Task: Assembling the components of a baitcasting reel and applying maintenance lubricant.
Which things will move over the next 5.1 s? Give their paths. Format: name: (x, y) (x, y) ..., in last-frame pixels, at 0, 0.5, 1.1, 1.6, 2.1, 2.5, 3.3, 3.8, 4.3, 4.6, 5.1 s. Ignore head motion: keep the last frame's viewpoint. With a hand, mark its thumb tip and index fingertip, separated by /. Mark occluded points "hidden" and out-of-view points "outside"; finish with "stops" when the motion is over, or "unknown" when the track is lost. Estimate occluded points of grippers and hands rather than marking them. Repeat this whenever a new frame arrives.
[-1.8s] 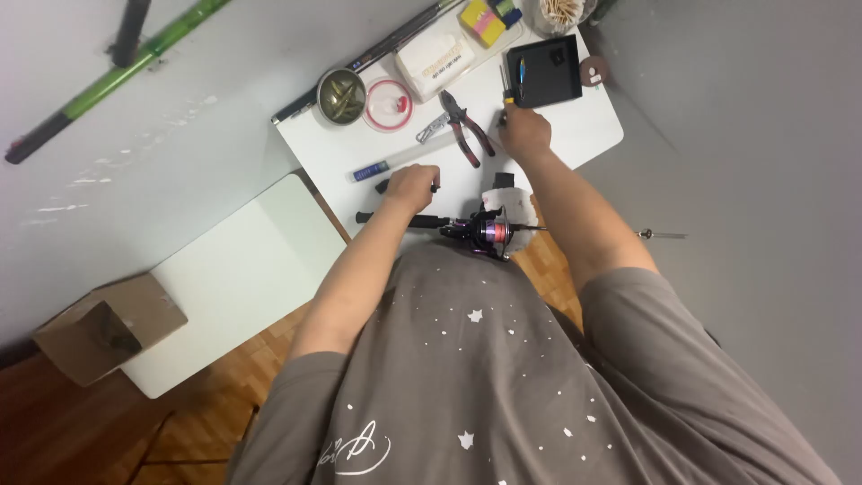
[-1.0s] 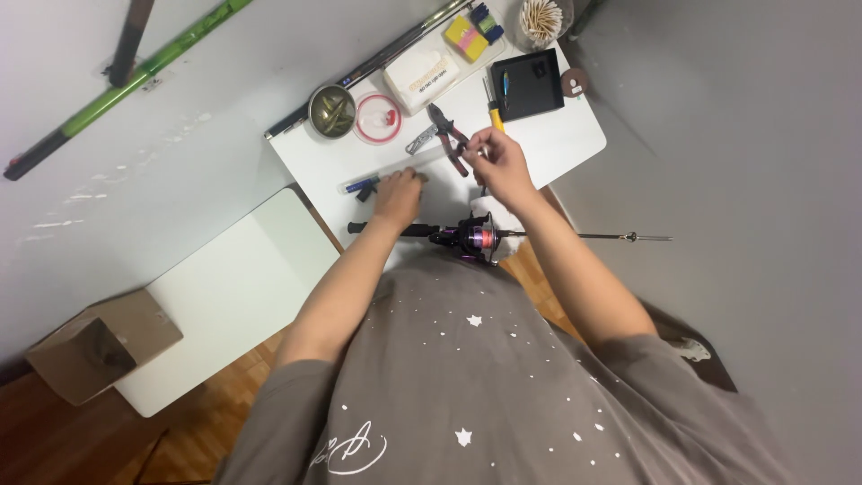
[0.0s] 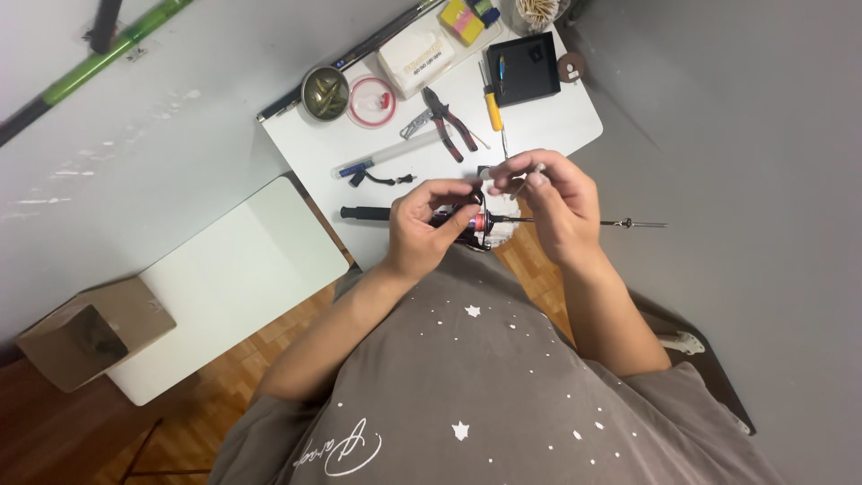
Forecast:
cotton swab: (527, 181) (524, 196) (510, 196) (502, 199) (497, 203) (503, 196) (505, 194) (509, 190) (514, 194) stops
left hand: (473, 210)/(469, 189) (474, 219)/(472, 191) (471, 212)/(470, 190) (472, 211)/(454, 200) (467, 209)/(453, 200) (470, 208)/(468, 193) (474, 211)/(465, 198) (472, 208)/(460, 194) (472, 214)/(467, 196) (471, 215)/(468, 198) (473, 213)/(481, 189)
right hand: (535, 175)/(511, 167) (517, 193)/(515, 195) (507, 193)/(509, 191) (502, 196)/(509, 195) (493, 202)/(503, 200) (500, 187)/(515, 187) (501, 191)/(519, 190) (507, 184)/(523, 183) (514, 189)/(535, 189) stops

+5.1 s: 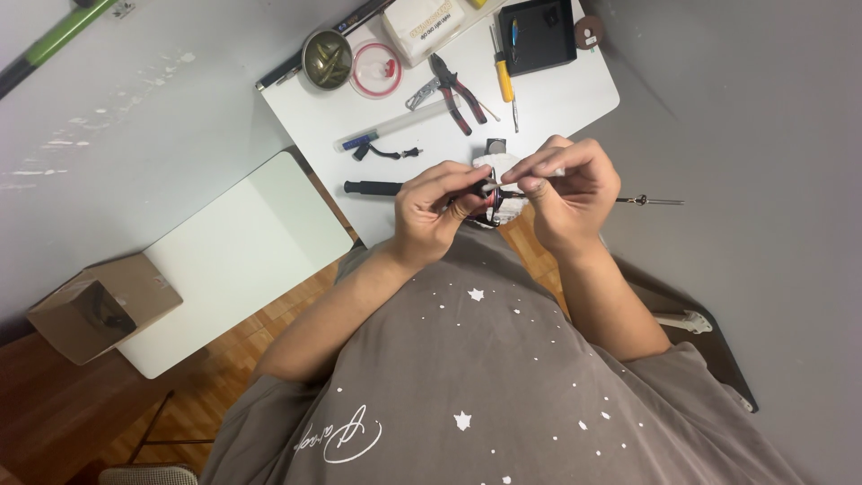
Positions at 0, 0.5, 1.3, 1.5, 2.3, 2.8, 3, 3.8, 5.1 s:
cotton swab: (524, 179) (525, 179) (527, 176) (517, 179) (541, 161) (523, 179) (517, 183) (510, 194) (508, 177)
left hand: (479, 197)/(489, 171) (476, 197)/(487, 174) (482, 200)/(456, 184) (483, 202)/(458, 184) (481, 201)/(456, 190) stops
right hand: (524, 172)/(546, 170) (525, 173)/(548, 169) (532, 168)/(553, 168) (518, 175)/(544, 173) (555, 150)/(562, 149) (523, 173)/(553, 172) (516, 178)/(548, 177) (506, 192)/(536, 192) (508, 168)/(538, 171)

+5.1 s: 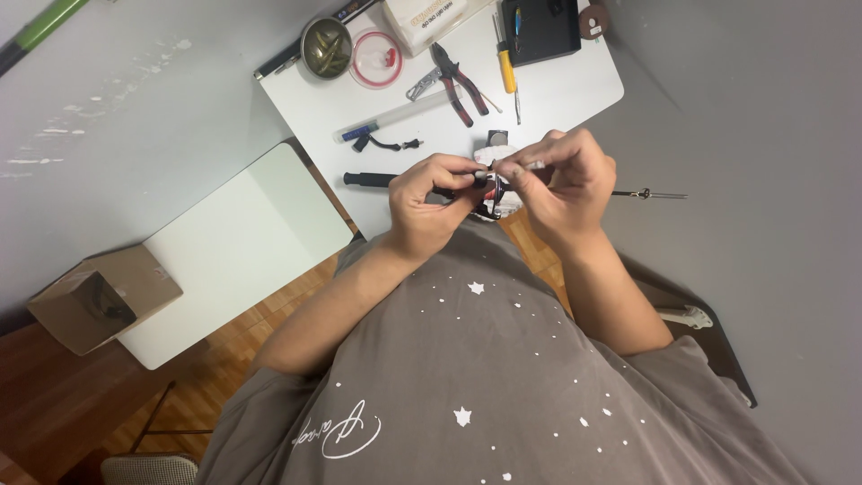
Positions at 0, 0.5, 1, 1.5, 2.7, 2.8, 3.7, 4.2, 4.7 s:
cotton swab: (509, 170) (533, 162) (525, 166) (523, 162) (530, 166) (527, 171) (528, 165) (523, 173) (517, 174)
left hand: (483, 187)/(461, 185) (473, 177)/(453, 173) (484, 186)/(472, 176) (488, 192)/(476, 182) (485, 184)/(467, 175) (485, 186)/(467, 176) (480, 192)/(478, 173) (475, 191)/(478, 171) (476, 191)/(485, 167)
right hand: (510, 160)/(540, 164) (532, 151)/(558, 153) (528, 154)/(557, 156) (526, 150)/(554, 151) (530, 154)/(561, 156) (529, 161)/(563, 161) (532, 155)/(565, 157) (528, 162)/(564, 165) (519, 166)/(555, 166)

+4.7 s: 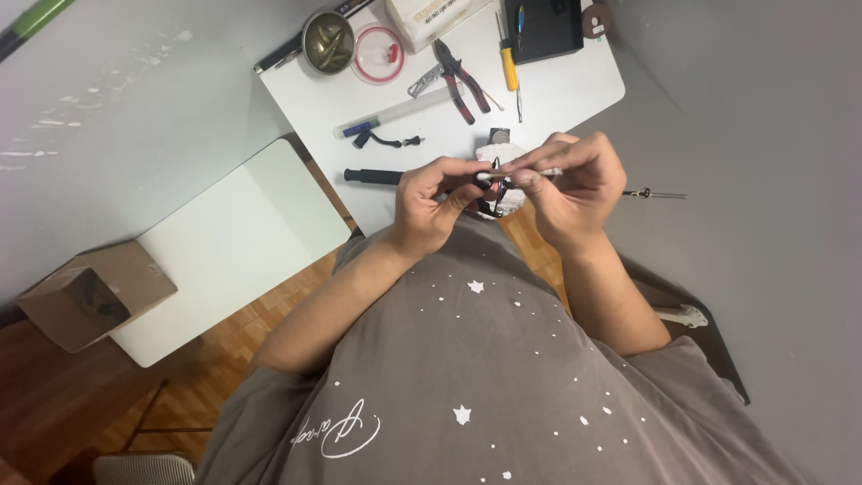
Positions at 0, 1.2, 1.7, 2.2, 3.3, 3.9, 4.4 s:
small black reel cap: (482, 182) (442, 167) (376, 179) (392, 169) (426, 155) (417, 165) (413, 164)
cotton swab: (519, 174) (507, 110) (475, 100) (460, 107) (453, 99) stops
left hand: (477, 190)/(486, 167) (441, 177)/(437, 160) (388, 187)/(369, 174) (399, 179)/(391, 163) (431, 160)/(432, 150) (419, 171)/(425, 162) (420, 167)/(419, 162)
right hand: (520, 166)/(556, 166) (510, 92)/(520, 95) (468, 103)/(476, 99) (463, 103)/(463, 99) (498, 184)/(497, 178) (484, 171)/(484, 164) (476, 169)/(475, 166)

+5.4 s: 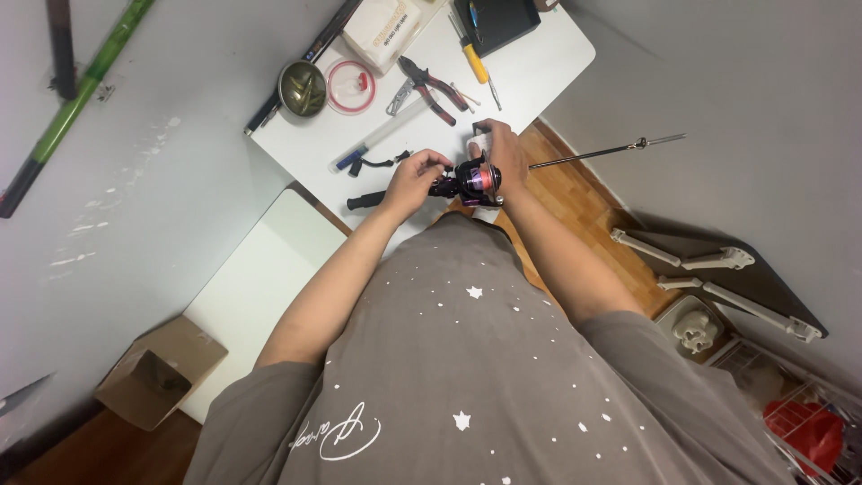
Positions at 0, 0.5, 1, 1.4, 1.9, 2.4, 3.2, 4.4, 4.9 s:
black reel crank handle: (376, 164) (376, 164) (376, 164) (376, 164) (376, 164) (376, 164) (376, 164) (388, 135) (394, 146)
clear tube with blue end: (379, 136) (379, 136) (379, 136) (379, 136) (379, 136) (379, 136) (379, 136) (345, 154) (386, 116)
left hand: (442, 169)/(448, 166) (445, 166)/(446, 165) (449, 170)/(446, 167) (441, 170)/(446, 169) (442, 170)/(446, 169) (443, 172)/(447, 167) (446, 171)/(447, 167) (395, 146)/(392, 134) (385, 125)/(389, 104)
right hand: (472, 148)/(482, 125) (473, 146)/(483, 123) (474, 146)/(483, 124) (474, 145)/(483, 123) (474, 146)/(483, 123) (475, 146)/(483, 123) (475, 145)/(484, 123) (477, 145)/(484, 123) (503, 132)/(510, 116)

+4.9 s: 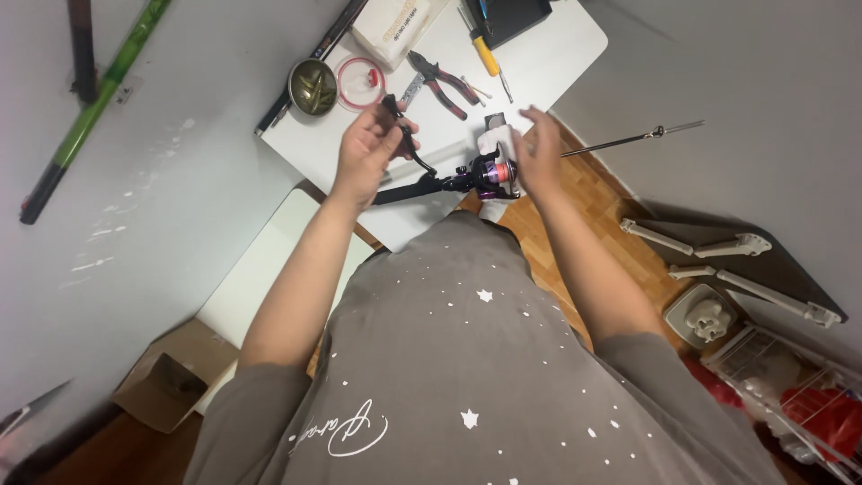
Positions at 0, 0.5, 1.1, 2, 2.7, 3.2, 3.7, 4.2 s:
black reel crank handle: (411, 148) (465, 167) (499, 207) (534, 190) (534, 192) (518, 194) (507, 210) (486, 226)
clear tube with blue end: (400, 119) (439, 162) (434, 226) (417, 132) (419, 134) (401, 81) (416, 54) (429, 46)
left hand: (398, 128)/(402, 107) (449, 155)/(457, 142) (452, 197)/(454, 185) (419, 205)/(427, 197) (382, 146)/(385, 135) (384, 126)/(371, 119) (388, 95)/(379, 75) (389, 87)/(390, 78)
right hand: (514, 131)/(521, 115) (503, 191)/(515, 162) (503, 207)/(497, 203) (540, 191)/(535, 188) (539, 196)/(537, 192) (523, 198)/(519, 195) (514, 215)/(509, 212) (493, 241)/(488, 239)

